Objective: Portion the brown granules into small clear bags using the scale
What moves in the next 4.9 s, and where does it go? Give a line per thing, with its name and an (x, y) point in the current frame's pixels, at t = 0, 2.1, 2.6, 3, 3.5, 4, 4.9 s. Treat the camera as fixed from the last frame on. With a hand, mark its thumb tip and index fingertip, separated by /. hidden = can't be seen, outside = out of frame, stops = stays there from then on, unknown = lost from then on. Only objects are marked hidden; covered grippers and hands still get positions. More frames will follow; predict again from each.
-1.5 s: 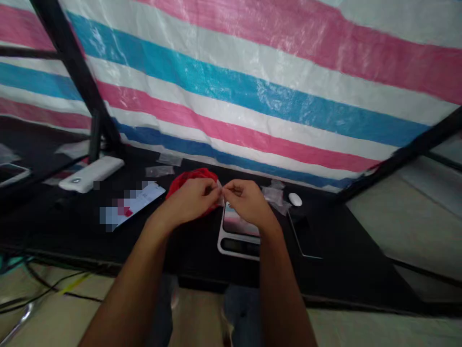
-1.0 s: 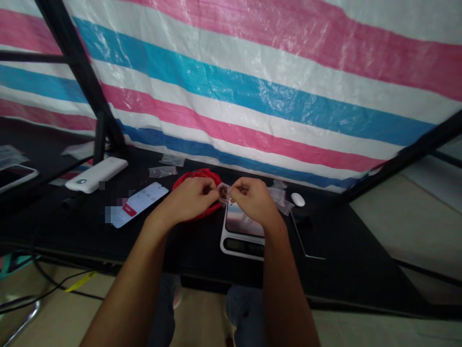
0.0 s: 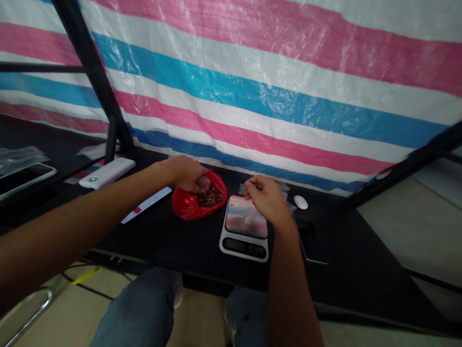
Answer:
small clear zip bag: (203, 183) (215, 178) (245, 179) (242, 188) stops
left hand: (200, 190)/(201, 180) (217, 185)/(222, 180) (243, 184)/(250, 180) (224, 181)/(224, 182) (210, 198)/(215, 195) unknown
right hand: (247, 182)/(244, 188) (257, 185)/(251, 194) (262, 180)/(257, 181) (262, 179)/(256, 180) (254, 179)/(250, 180) (212, 194)/(205, 192) (214, 200)/(209, 198)

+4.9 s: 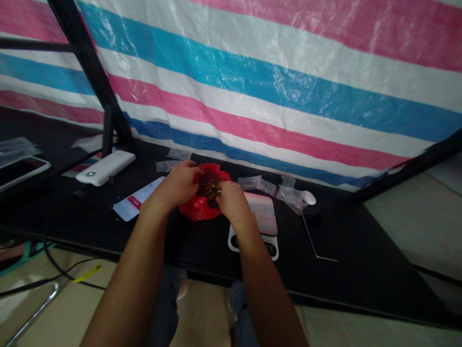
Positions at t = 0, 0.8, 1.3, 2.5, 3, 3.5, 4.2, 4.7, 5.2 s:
left hand: (197, 184)/(207, 179) (209, 196)/(211, 193) (211, 201)/(213, 193) (223, 205)/(225, 203) (218, 203)/(225, 203) (210, 206)/(216, 200) (206, 199)/(211, 197) (206, 196)/(211, 194) (211, 195)/(215, 191)
right hand: (220, 196)/(215, 193) (217, 193)/(211, 194) (226, 190)/(220, 191) (261, 208)/(260, 210) (248, 188)/(242, 190) (215, 207)/(212, 200) (215, 201)/(211, 199) (233, 193)/(228, 197) (265, 212)/(260, 215)

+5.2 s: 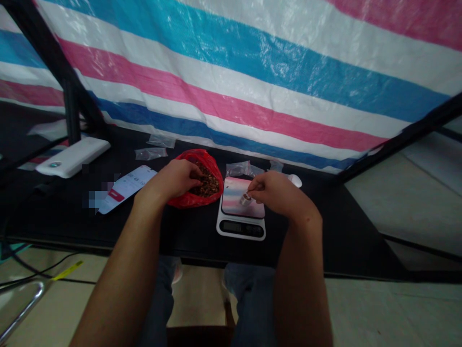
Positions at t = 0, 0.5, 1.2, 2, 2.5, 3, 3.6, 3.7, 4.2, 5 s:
left hand: (198, 182)/(202, 178) (209, 182)/(212, 182) (247, 192)/(255, 192) (250, 191)/(263, 196) (224, 174)/(232, 176) (192, 187)/(199, 188) (192, 181)/(196, 183) (193, 180)/(198, 181) (199, 181)/(203, 182) (228, 184)/(230, 187)
right hand: (252, 196)/(248, 199) (249, 185)/(248, 191) (260, 172)/(257, 172) (263, 171)/(259, 172) (259, 168)/(251, 167) (198, 192)/(197, 183) (206, 181)/(202, 184) (207, 181)/(203, 184) (240, 180)/(234, 182) (253, 196)/(250, 194)

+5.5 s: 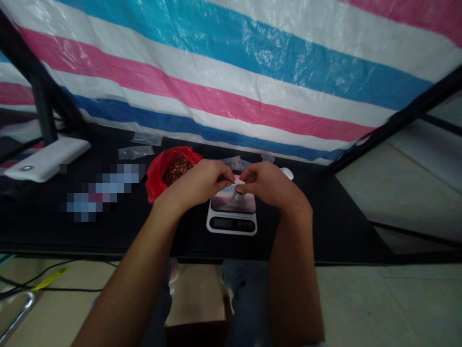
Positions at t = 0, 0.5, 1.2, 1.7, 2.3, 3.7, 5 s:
left hand: (229, 182)/(234, 185) (242, 183)/(248, 187) (244, 186)/(249, 186) unknown
right hand: (239, 189)/(239, 185) (268, 197)/(264, 193) (252, 185)/(249, 183) (250, 177)/(244, 176) (240, 165)/(237, 164) (250, 187)/(245, 191) (251, 176)/(244, 176)

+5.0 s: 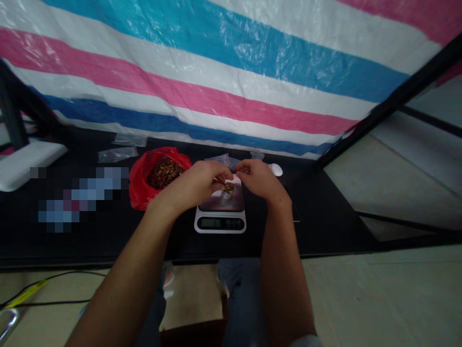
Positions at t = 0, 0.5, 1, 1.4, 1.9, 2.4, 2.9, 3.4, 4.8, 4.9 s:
small clear zip bag: (218, 160) (218, 160) (218, 160) (218, 160) (218, 160) (218, 160) (218, 160) (217, 162) (209, 187) (209, 187)
left hand: (225, 184)/(233, 184) (226, 182)/(232, 182) (232, 183)/(235, 181) (232, 188)/(234, 183) (208, 199)/(211, 200) (217, 180)/(219, 186) (228, 183)/(233, 188) (214, 164)/(224, 155) (215, 196)/(217, 183) (215, 198)/(217, 185)
right hand: (239, 174)/(232, 175) (234, 175)/(229, 178) (236, 182)/(234, 186) (237, 186)/(237, 190) (237, 186)/(235, 189) (235, 175)/(231, 181) (236, 174)/(231, 177) (245, 169)/(240, 171) (229, 196)/(226, 190) (227, 195)/(223, 187)

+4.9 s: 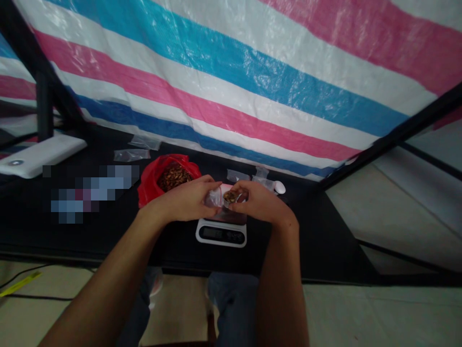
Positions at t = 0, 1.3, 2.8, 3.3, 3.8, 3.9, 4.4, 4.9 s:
small clear zip bag: (215, 198) (213, 188) (206, 177) (212, 185) (210, 179) (208, 172) (211, 167) (216, 172)
small clear measuring cup: (232, 199) (223, 183) (229, 199) hidden hidden hidden hidden hidden
left hand: (220, 209)/(223, 196) (224, 198)/(229, 167) (219, 182)/(214, 161) (223, 194)/(222, 169) (219, 187)/(218, 157) (214, 184)/(210, 154) (190, 196)/(196, 189) (181, 209)/(183, 208)
right hand: (232, 207)/(228, 199) (221, 185)/(217, 176) (229, 200)/(222, 203) (225, 180)/(220, 185) (213, 176)/(208, 183) (215, 168)/(211, 174) (218, 161)/(217, 162) (187, 202)/(182, 198)

